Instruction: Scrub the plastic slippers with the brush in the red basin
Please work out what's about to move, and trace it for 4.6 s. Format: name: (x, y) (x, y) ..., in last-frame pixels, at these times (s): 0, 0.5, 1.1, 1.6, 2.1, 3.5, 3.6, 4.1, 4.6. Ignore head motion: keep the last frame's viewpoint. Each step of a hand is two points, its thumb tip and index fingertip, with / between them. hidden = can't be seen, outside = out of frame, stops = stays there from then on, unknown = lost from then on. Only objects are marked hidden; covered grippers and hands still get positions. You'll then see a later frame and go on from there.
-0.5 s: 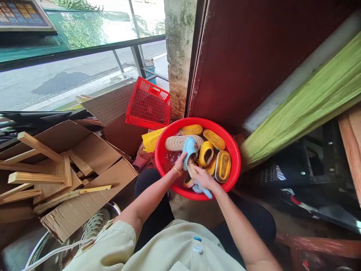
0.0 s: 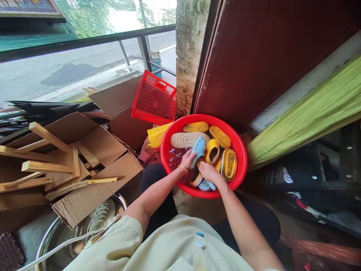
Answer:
scrub brush with blue handle: (204, 173) (203, 171) (211, 185) (211, 186) (218, 171) (204, 161) (204, 159) (206, 165) (222, 180)
light blue slipper: (197, 151) (198, 151) (197, 151) (197, 151) (191, 157) (191, 163) (191, 161) (191, 161) (197, 159)
left hand: (197, 153)/(197, 151) (197, 153)/(196, 151) (194, 150)/(195, 151) (194, 150)/(195, 150) (188, 151)/(188, 153) (189, 151)/(190, 153) (188, 150)/(190, 153) (189, 151)/(191, 155) (201, 169)/(196, 152)
right hand: (200, 167)/(197, 168) (202, 165)/(199, 161) (210, 188)/(204, 179) (208, 188)/(203, 182) (214, 168)/(215, 160) (203, 165)/(201, 155) (203, 167)/(201, 156) (207, 172)/(204, 162) (218, 183)/(217, 174)

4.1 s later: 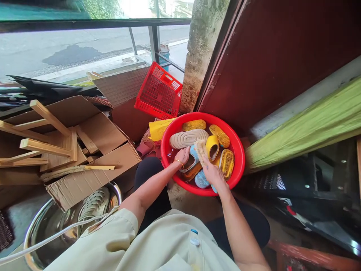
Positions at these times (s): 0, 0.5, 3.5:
scrub brush with blue handle: (205, 163) (219, 179) (208, 164)
left hand: (189, 148)/(191, 153) (199, 167)/(196, 150) (195, 155)/(197, 154)
right hand: (205, 170)/(203, 160) (215, 182)/(215, 173) (206, 169)/(207, 159)

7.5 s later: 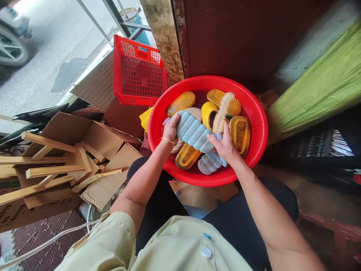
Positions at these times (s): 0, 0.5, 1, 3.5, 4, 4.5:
scrub brush with blue handle: (221, 126) (220, 131) (214, 137) (203, 148) (200, 141) (204, 142)
light blue slipper: (194, 132) (201, 137) (200, 142) (191, 149) stops
yellow slipper with green cartoon: (210, 116) (210, 116) (210, 116) (191, 124) (191, 126) (190, 128)
left hand: (180, 112)/(183, 115) (200, 129)/(195, 113) (203, 132)/(198, 116) (187, 119)/(190, 121) unknown
right hand: (208, 135)/(220, 118) (222, 140)/(218, 127) (216, 144)/(211, 133) (202, 153)/(197, 142) (201, 146)/(197, 135) (204, 149)/(200, 137)

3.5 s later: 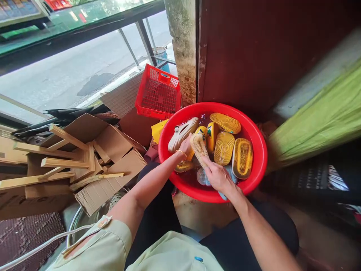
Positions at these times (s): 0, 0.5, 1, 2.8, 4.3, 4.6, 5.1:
scrub brush with blue handle: (207, 163) (204, 156) (208, 158) (227, 143) (211, 170) (215, 168) (208, 172)
yellow slipper with green cartoon: (199, 140) (198, 141) (198, 143) hidden hidden (208, 145) (196, 135)
right hand: (206, 167)/(202, 156) (205, 161)/(202, 150) (208, 163)/(205, 152) (223, 154)/(222, 144) (203, 169)/(201, 161) (208, 158)/(207, 153) (202, 172)/(199, 164)

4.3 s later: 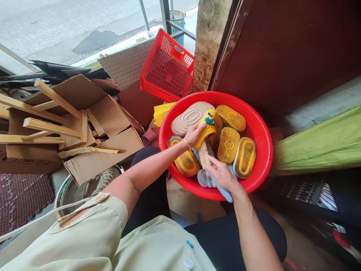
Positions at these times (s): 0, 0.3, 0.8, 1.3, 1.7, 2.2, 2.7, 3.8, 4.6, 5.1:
scrub brush with blue handle: (212, 168) (216, 166) (209, 169) (215, 162) (212, 169) (214, 167) (240, 163) hidden (219, 168) (231, 163)
yellow slipper with green cartoon: hidden (214, 141) (202, 128) (211, 138) (204, 129) (207, 131) (208, 133) (201, 133) (203, 144) (201, 146)
right hand: (204, 165)/(202, 155) (212, 155)/(211, 149) (203, 168)/(200, 158) (212, 152)/(209, 149) (207, 167)/(204, 157) (209, 163)/(207, 154) (235, 165)/(239, 152) unknown

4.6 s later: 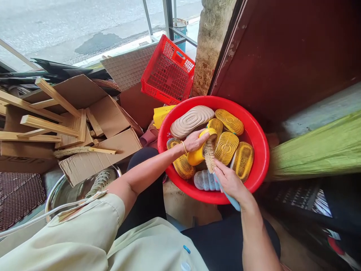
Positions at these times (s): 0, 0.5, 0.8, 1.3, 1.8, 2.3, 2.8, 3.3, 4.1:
scrub brush with blue handle: (217, 172) (229, 167) (217, 159) (216, 154) (218, 151) (217, 155) (227, 163) (224, 166) (232, 174)
yellow slipper with green cartoon: (202, 147) (200, 149) (199, 157) (198, 157) (199, 157) (201, 158) (195, 145) (197, 155) (203, 155)
left hand: (211, 132)/(214, 133) (207, 137)/(204, 130) (202, 143)/(205, 136) (206, 144)/(205, 140) (207, 144)/(212, 140) (208, 147)/(213, 139) (200, 132)/(200, 119) (207, 143)/(207, 135) (229, 134)/(241, 122)
right hand: (214, 168)/(209, 158) (225, 166)/(225, 156) (215, 161)/(213, 153) (214, 161)/(214, 150) (217, 158)/(217, 148) (215, 159)/(216, 148) (225, 166)/(223, 155) (223, 168)/(221, 158) (231, 175)/(228, 162)

